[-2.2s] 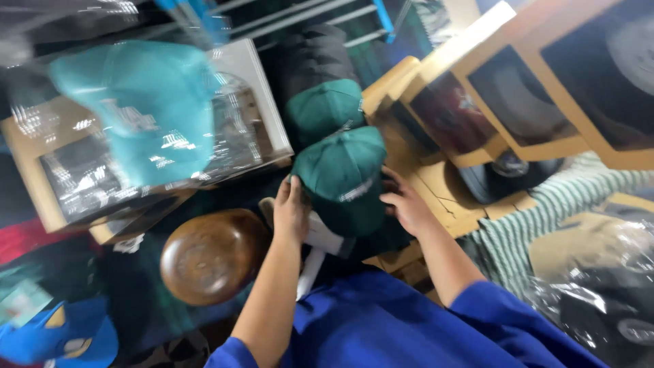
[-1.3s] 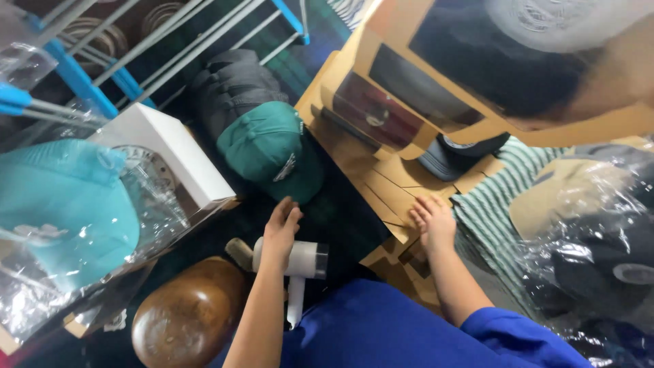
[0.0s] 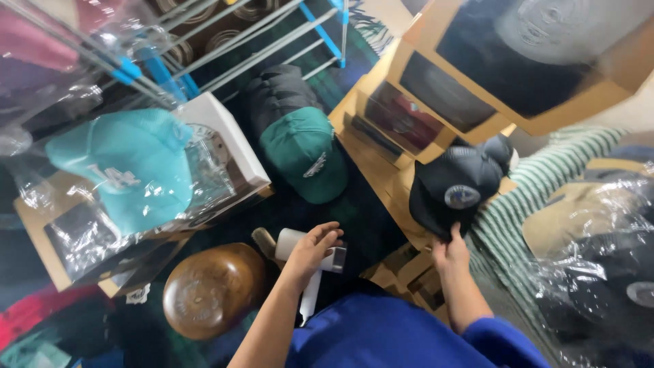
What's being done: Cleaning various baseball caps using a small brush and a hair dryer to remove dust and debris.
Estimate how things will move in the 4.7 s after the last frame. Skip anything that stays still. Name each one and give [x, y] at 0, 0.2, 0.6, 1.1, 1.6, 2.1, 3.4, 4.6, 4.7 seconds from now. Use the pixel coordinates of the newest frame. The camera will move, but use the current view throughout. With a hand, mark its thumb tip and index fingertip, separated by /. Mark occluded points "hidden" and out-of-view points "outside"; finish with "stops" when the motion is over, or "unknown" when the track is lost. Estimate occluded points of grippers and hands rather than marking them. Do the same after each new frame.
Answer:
black mesh trucker cap: [454, 190] [384, 253] [264, 278] [164, 323] [172, 330] [145, 339] [210, 308] [180, 312] [181, 306]
wooden brush: [266, 243] [266, 243] [266, 243] hidden hidden hidden [266, 244] [161, 353] [178, 360]
left hand: [335, 231]/[338, 224] [322, 229]/[329, 219] [276, 276]/[278, 267] [149, 286]/[148, 272] [167, 292]/[170, 271] [158, 298]/[155, 279] [252, 327]/[246, 321] [233, 326]/[230, 325] [234, 324]/[231, 325]
right hand: [457, 214]/[453, 220] [407, 254]/[406, 247] [316, 225]/[311, 218] [271, 275]/[272, 274] [283, 286]/[292, 296] [236, 293]/[257, 269] [289, 277]/[288, 274] [164, 336]/[183, 326] [179, 343]/[187, 339]

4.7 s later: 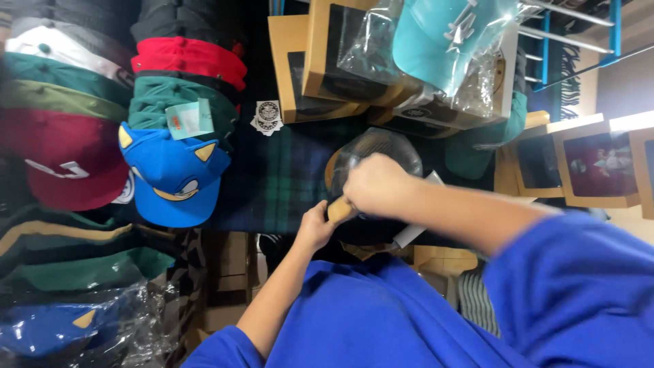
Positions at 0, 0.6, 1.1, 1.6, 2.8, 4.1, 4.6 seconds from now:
black mesh trucker cap: [376, 169] [369, 187] [371, 178] [370, 187] [364, 190] [365, 182] [416, 179]
wooden brush: [341, 210] [408, 135] [374, 188] [419, 219] [419, 163] [409, 233] [422, 192]
left hand: [347, 215]/[334, 214] [347, 214]/[334, 210] [348, 211]/[334, 209] [348, 213]/[335, 209] [351, 213]/[334, 202] [375, 235]/[354, 245] [404, 171]/[403, 180]
right hand: [351, 196]/[363, 198] [434, 155]/[423, 143] [403, 199]/[402, 195] [424, 239]/[422, 229] [428, 191]/[427, 178] [414, 260]/[417, 244] [417, 219]/[426, 201]

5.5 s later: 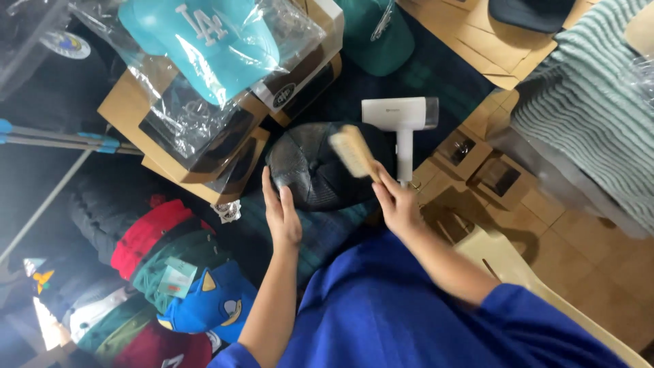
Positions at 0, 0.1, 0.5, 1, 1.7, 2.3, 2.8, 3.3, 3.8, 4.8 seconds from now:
black mesh trucker cap: [320, 167] [322, 167] [338, 172] [339, 163] stops
wooden brush: [358, 155] [376, 173] [337, 116] [400, 162] [379, 211] [365, 224] [356, 127] [440, 145] [433, 74] [433, 74]
white hair dryer: [401, 119] [401, 119] [401, 119] [401, 119] [401, 119] [401, 119] [401, 119] [401, 119] [401, 119] [397, 103]
left hand: [280, 188]/[263, 168] [282, 189]/[264, 169] [318, 152]/[310, 131] [322, 149]/[305, 126] [322, 148]/[304, 126] [325, 151]/[306, 129] [325, 154]/[306, 130] [324, 155]/[306, 133] [319, 155]/[301, 139] [315, 156]/[295, 147]
right hand: [373, 189]/[373, 169] [390, 204]/[393, 185] [362, 139]/[356, 121] [410, 188]/[409, 174] [398, 240]/[395, 221] [386, 248]/[384, 224] [371, 153]/[370, 133] [449, 176]/[453, 164] [460, 82]/[456, 75] [418, 136]/[404, 125]

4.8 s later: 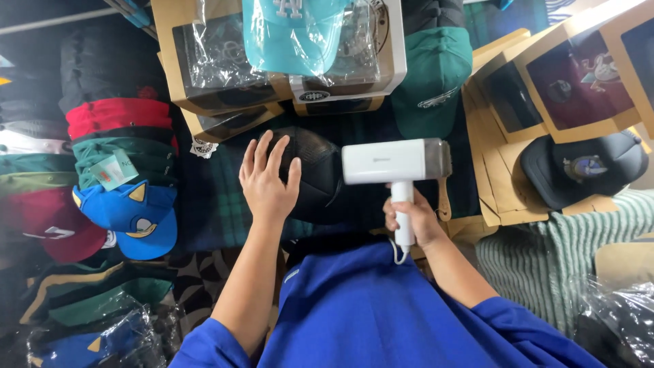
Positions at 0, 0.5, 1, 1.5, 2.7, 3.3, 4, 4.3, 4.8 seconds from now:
black mesh trucker cap: [310, 174] [298, 173] [296, 166] [293, 162] [306, 167] [272, 173] [269, 178] [270, 186] [270, 177]
white hair dryer: [396, 166] [388, 172] [381, 165] [357, 174] [361, 231] [348, 222] [283, 120] [229, 134] [264, 112]
left hand: [296, 159]/[286, 139] [294, 158]/[281, 134] [293, 158]/[281, 133] [295, 151]/[285, 126] [291, 148]/[282, 125] [262, 167]/[257, 142] [283, 210]/[283, 204] [289, 219]/[296, 213] [302, 236]/[312, 222]
right hand: [390, 204]/[388, 186] [375, 202]/[380, 210] [385, 203]/[395, 218] [373, 195]/[382, 185] [378, 232]/[382, 221] [346, 237]/[357, 232] [303, 166]/[328, 146] [259, 167]/[271, 142] [296, 160]/[312, 131]

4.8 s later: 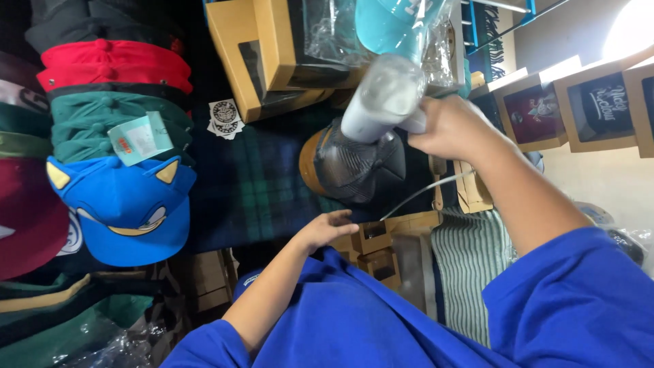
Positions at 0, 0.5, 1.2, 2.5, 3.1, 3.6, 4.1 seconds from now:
black mesh trucker cap: [360, 164] [363, 161] [361, 167] [435, 156] [412, 160] [414, 162] [408, 152]
white hair dryer: [383, 99] [442, 125] [430, 136] [444, 209] [385, 242] [428, 225] [432, 181]
left hand: [360, 225]/[350, 213] [374, 212]/[371, 215] [296, 177]/[300, 174] [397, 173]/[409, 148] [405, 150]/[399, 130] [398, 150]/[396, 125] [360, 152]/[363, 128]
right hand: [409, 147]/[415, 123] [443, 162]/[447, 158] [424, 172]/[425, 168] [412, 230]/[414, 237] [361, 255]/[360, 264] [400, 243]/[400, 255] [415, 212]/[416, 220]

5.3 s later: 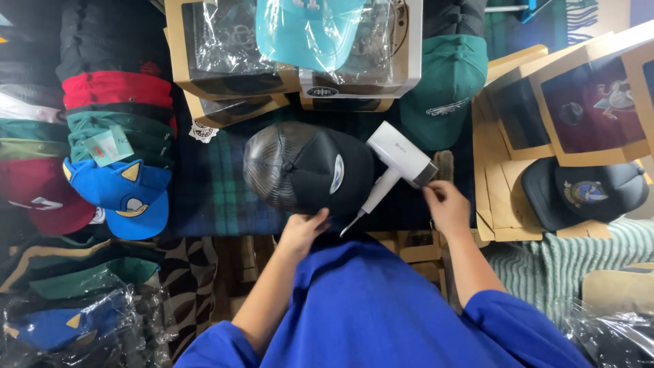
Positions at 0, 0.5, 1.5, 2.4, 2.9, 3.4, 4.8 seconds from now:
black mesh trucker cap: [309, 169] [298, 179] [313, 174] [309, 166] [308, 169] [309, 169] [313, 178]
wooden brush: [443, 172] [461, 176] [329, 241] [253, 214] [300, 229] [299, 264] [228, 112]
left hand: [328, 208]/[325, 206] [269, 209]/[269, 209] [280, 202]/[283, 211] [266, 196]/[285, 207] [281, 210]/[288, 208] [276, 207]/[284, 203] [278, 205]/[280, 199]
right hand: [421, 190]/[424, 184] [455, 196]/[468, 181] [345, 264]/[356, 243] [284, 236]/[283, 229] [315, 253]/[332, 237] [312, 293]/[312, 279] [267, 116]/[276, 114]

